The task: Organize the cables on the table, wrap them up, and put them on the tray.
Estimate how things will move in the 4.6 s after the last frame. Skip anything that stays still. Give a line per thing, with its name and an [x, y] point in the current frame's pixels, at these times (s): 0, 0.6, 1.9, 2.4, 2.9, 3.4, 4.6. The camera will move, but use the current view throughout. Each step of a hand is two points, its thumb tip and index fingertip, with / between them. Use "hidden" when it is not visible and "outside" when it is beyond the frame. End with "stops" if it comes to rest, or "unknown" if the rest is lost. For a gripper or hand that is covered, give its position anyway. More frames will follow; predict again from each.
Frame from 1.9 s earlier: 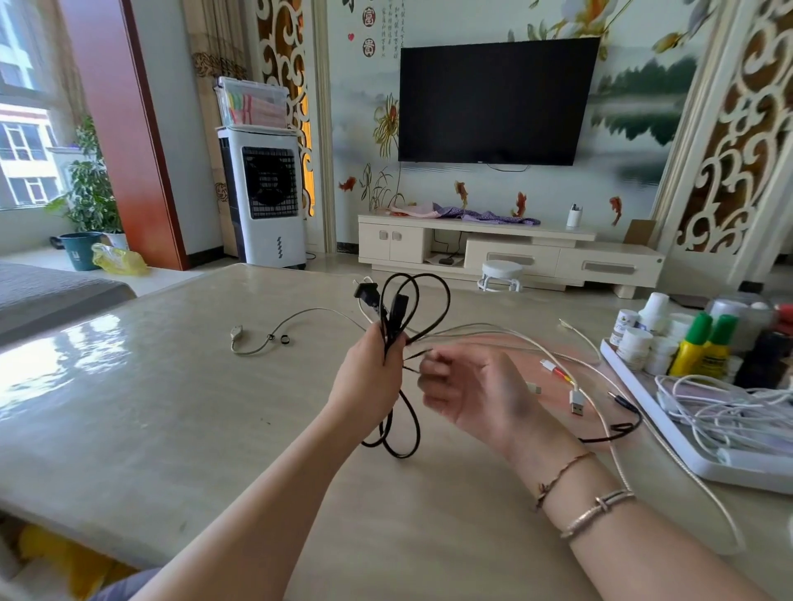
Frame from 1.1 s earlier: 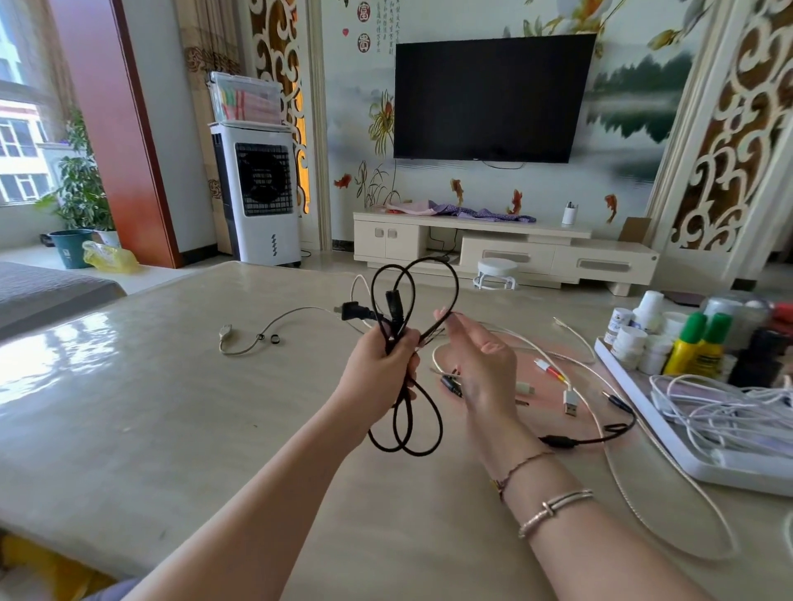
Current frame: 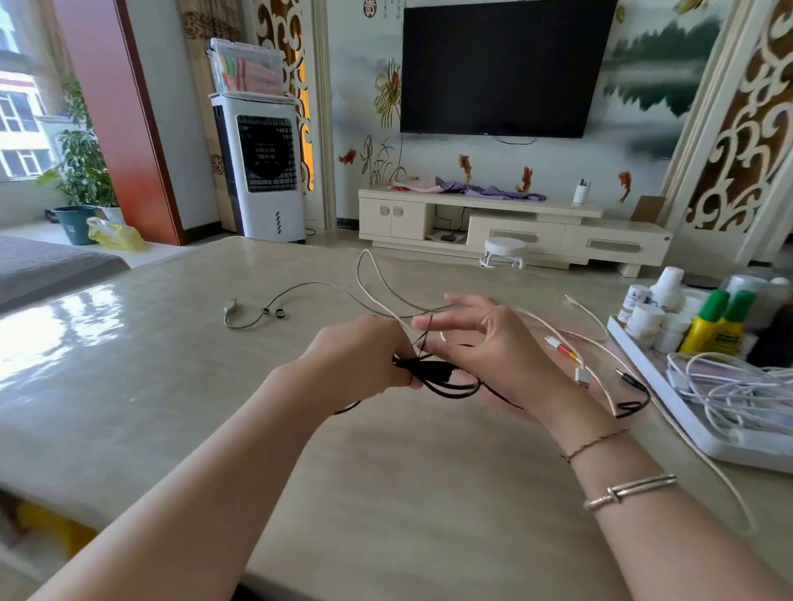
black power cord: [419, 371] [414, 376] [399, 365] [438, 345] [742, 344] [761, 375] [760, 385]
left hand: [424, 373]/[407, 378] [426, 386]/[399, 386] [408, 347]/[391, 364] [433, 294]/[423, 313] [702, 339]/[707, 330] [699, 341]/[695, 342] [516, 409]/[535, 386]
right hand: [419, 342]/[414, 318] [414, 345]/[437, 340] [423, 368]/[425, 369] [478, 353]/[475, 344] outside outside [607, 389]/[605, 392]

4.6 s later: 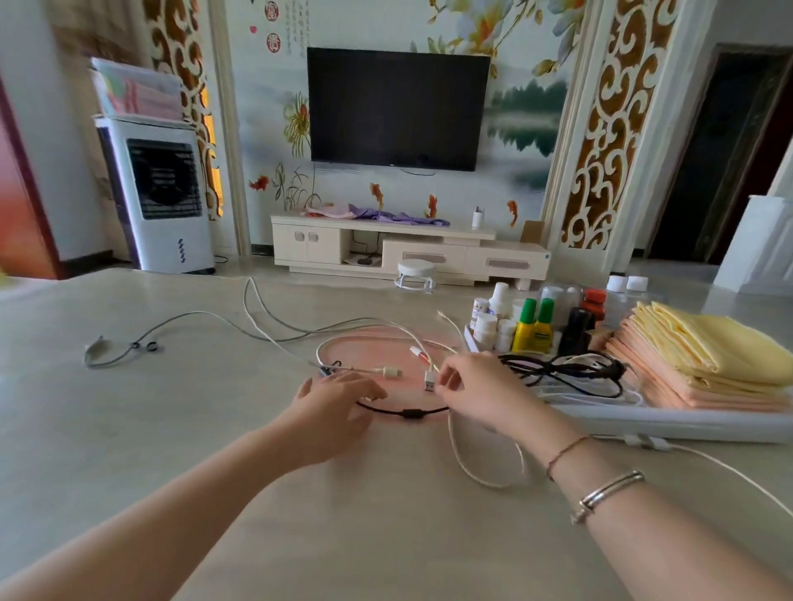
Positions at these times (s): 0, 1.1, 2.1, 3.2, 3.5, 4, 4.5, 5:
white braided cable with pink and red ends: [449, 427] [346, 372] [262, 388] [250, 408] [221, 394] [260, 352] [265, 363] [246, 372]
black elastic band: hidden [320, 368] [287, 406] [261, 441] [222, 437] [232, 451] [258, 443] [258, 429]
long white USB cable: [291, 332] [291, 332] [279, 334] [226, 335] [244, 334] [195, 346] stops
left hand: [366, 411]/[385, 389] [305, 392]/[323, 357] [255, 350]/[263, 356] [292, 362]/[302, 367] [269, 334]/[270, 351] [269, 332]/[274, 338] [277, 329]/[287, 332] [259, 323]/[268, 327]
right hand: [436, 384]/[436, 388] [324, 380]/[315, 370] [321, 351]/[314, 354] [287, 367]/[301, 345] [341, 352]/[339, 354] [311, 314]/[314, 315] [279, 292]/[285, 293] [294, 389]/[313, 419]

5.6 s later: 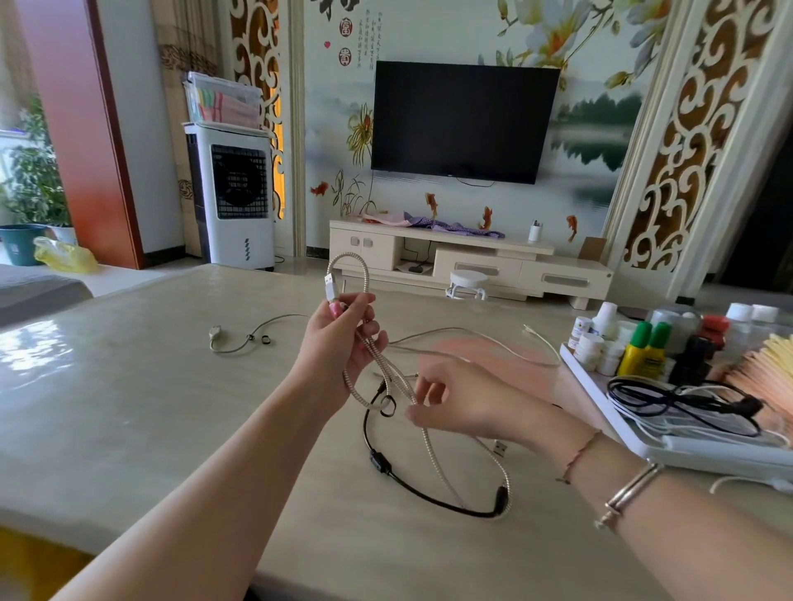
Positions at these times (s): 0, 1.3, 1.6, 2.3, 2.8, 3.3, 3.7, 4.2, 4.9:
white braided cable with pink and red ends: [372, 353] [364, 359] [365, 349] [373, 357] [347, 357] [355, 349] [355, 345] [361, 337] [344, 332]
black elastic band: [387, 405] [345, 437] [356, 428] [361, 444] [354, 427] [348, 421] [348, 413] [363, 416] [363, 405]
left hand: [368, 295]/[374, 296] [370, 327]/[371, 331] [377, 300]/[380, 327] [401, 321]/[396, 338] [353, 325]/[348, 323] [357, 306]/[352, 311] [355, 307]/[350, 306] [362, 302]/[365, 303] [360, 301]/[347, 300]
right hand: [396, 411]/[415, 407] [390, 304]/[384, 307] [406, 286]/[400, 285] [410, 285]/[405, 283] [427, 323]/[403, 295] [414, 326]/[381, 335] [368, 346]/[377, 356] [369, 325]/[382, 334] [374, 336]/[356, 302]

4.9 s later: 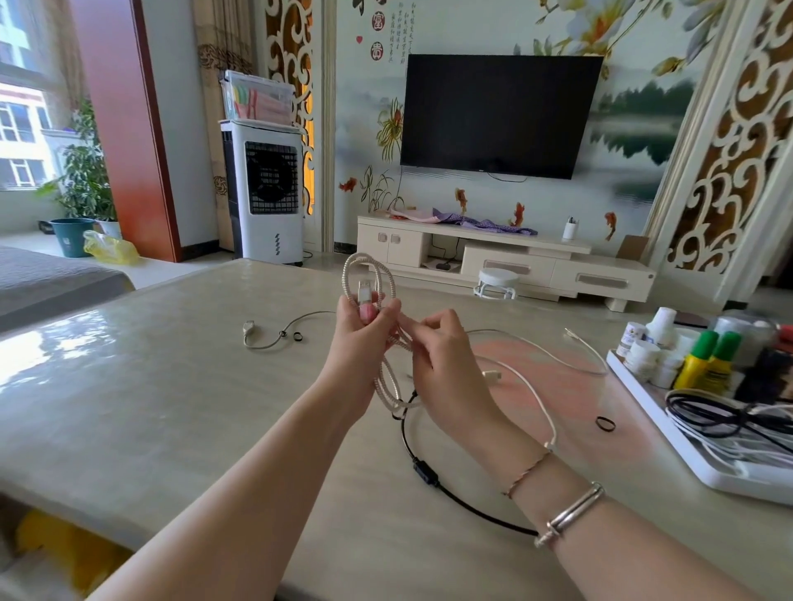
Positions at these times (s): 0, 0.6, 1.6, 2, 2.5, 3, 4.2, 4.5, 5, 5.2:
white braided cable with pink and red ends: [380, 332] [366, 330] [378, 354] [382, 357] [385, 357] [388, 346] [418, 355] [434, 393] [431, 398] [441, 402]
black elastic band: [399, 410] [389, 397] [395, 366] [411, 356] [404, 345] [423, 333] [469, 328] [476, 352] [458, 373] [470, 379]
left hand: [398, 300]/[385, 299] [372, 285]/[367, 283] [399, 316]/[401, 314] [420, 372]/[394, 319] [414, 360]/[399, 330] [421, 344]/[420, 336] [433, 366]/[430, 363] [429, 411]/[439, 424] [431, 417]/[421, 440] [419, 406]/[421, 421]
right hand: [412, 337]/[394, 301] [424, 405]/[410, 383] [390, 363]/[394, 368] [410, 354]/[409, 359] [400, 346]/[401, 349] [428, 336]/[427, 336] [495, 284]/[452, 297] [470, 327]/[447, 328] [447, 378]/[447, 367] [458, 386]/[449, 365]

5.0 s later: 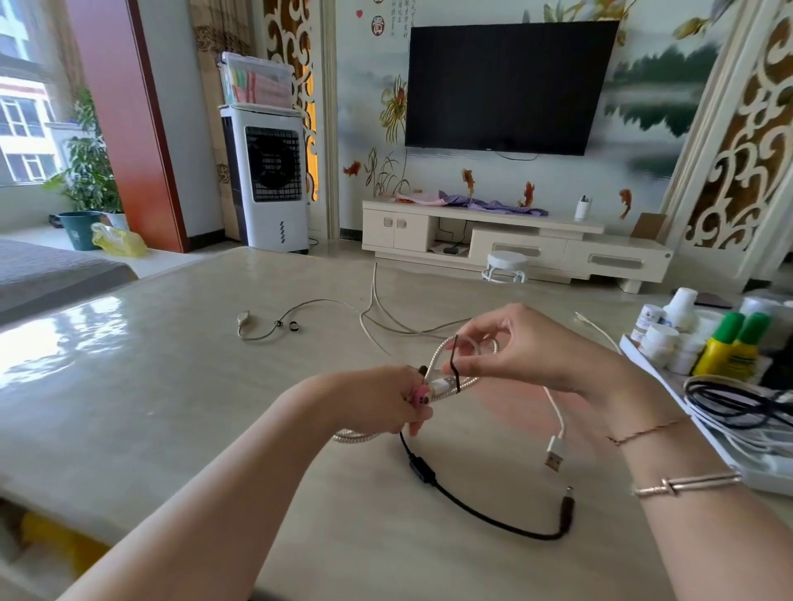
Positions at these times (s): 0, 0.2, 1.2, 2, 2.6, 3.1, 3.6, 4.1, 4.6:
white braided cable with pink and red ends: [428, 390] [439, 395] [439, 348] [463, 366] [458, 382] [469, 377] [487, 380] [725, 362] [770, 390]
black elastic band: [455, 364] [468, 371] [453, 344] [475, 361] [465, 385] [450, 376] [469, 385] [709, 359] [774, 391]
left hand: [428, 410]/[417, 435] [415, 399]/[417, 416] [451, 363]/[447, 377] [462, 355]/[473, 347] [464, 367]/[453, 374] [489, 387]/[465, 369] [482, 387]/[476, 374] [723, 388]/[688, 340] [767, 379]/[741, 372]
right hand: [442, 370]/[444, 357] [455, 379]/[446, 355] [466, 364]/[446, 337] [479, 346]/[479, 343] [471, 352]/[473, 357] [494, 340]/[488, 349] [513, 348]/[509, 331] outside/[776, 330] outside/[785, 356]

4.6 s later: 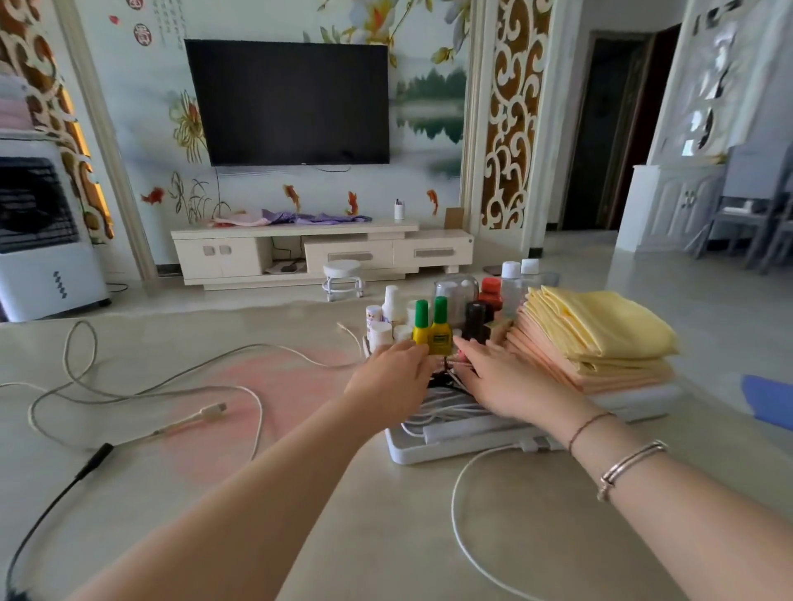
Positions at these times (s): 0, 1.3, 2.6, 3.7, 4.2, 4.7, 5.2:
short white USB cable: [471, 508] [526, 560] [472, 571] [467, 374] [487, 377] stops
short black adapter cable: [25, 539] [25, 539] [25, 539] [25, 539] [25, 539] [25, 539] outside
left hand: [432, 357]/[429, 351] [406, 513]/[405, 481] [414, 534]/[412, 524] [430, 373]/[439, 370] [248, 404]/[285, 399] [55, 488]/[66, 475] [41, 493]/[47, 508]
right hand: [456, 360]/[452, 331] [603, 463]/[599, 468] [503, 515]/[489, 500] [513, 369]/[492, 365] [371, 409]/[343, 411] [257, 439]/[204, 448] outside/[117, 591]

